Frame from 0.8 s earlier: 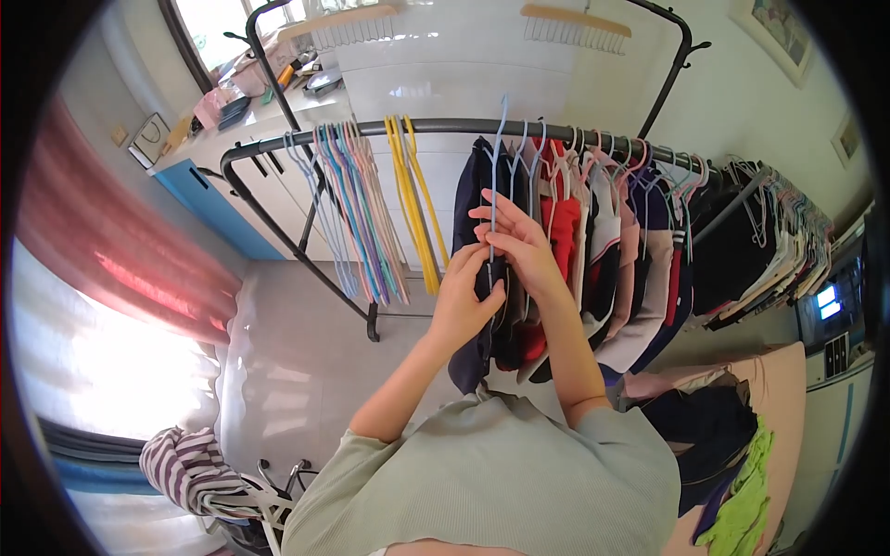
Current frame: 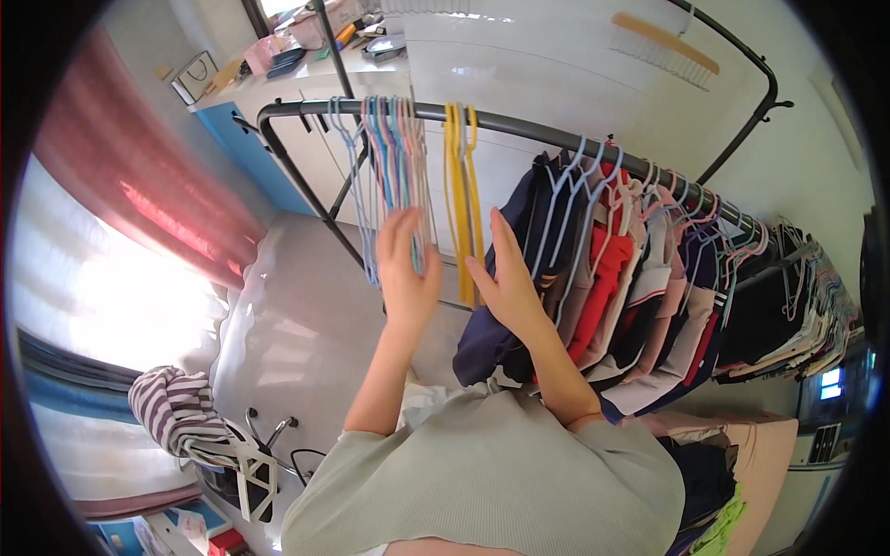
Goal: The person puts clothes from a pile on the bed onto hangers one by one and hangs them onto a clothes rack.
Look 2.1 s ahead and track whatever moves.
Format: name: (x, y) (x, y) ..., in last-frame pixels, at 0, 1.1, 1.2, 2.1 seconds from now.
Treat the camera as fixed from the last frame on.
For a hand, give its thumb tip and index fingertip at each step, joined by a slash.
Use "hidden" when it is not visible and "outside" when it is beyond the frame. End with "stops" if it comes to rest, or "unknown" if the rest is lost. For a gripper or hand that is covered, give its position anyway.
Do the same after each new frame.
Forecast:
bunch of colorful empty hangers: (421, 192) (304, 180) (302, 181) (266, 200)
light blue plastic hanger: (356, 197) (285, 173) (276, 171) (328, 245)
left hand: (429, 250)/(420, 212) (284, 195)/(290, 187) (274, 192)/(279, 184) (374, 321)/(357, 299)
right hand: (475, 260)/(499, 212) (315, 219)/(336, 169) (316, 217)/(340, 171) (344, 271)/(342, 244)

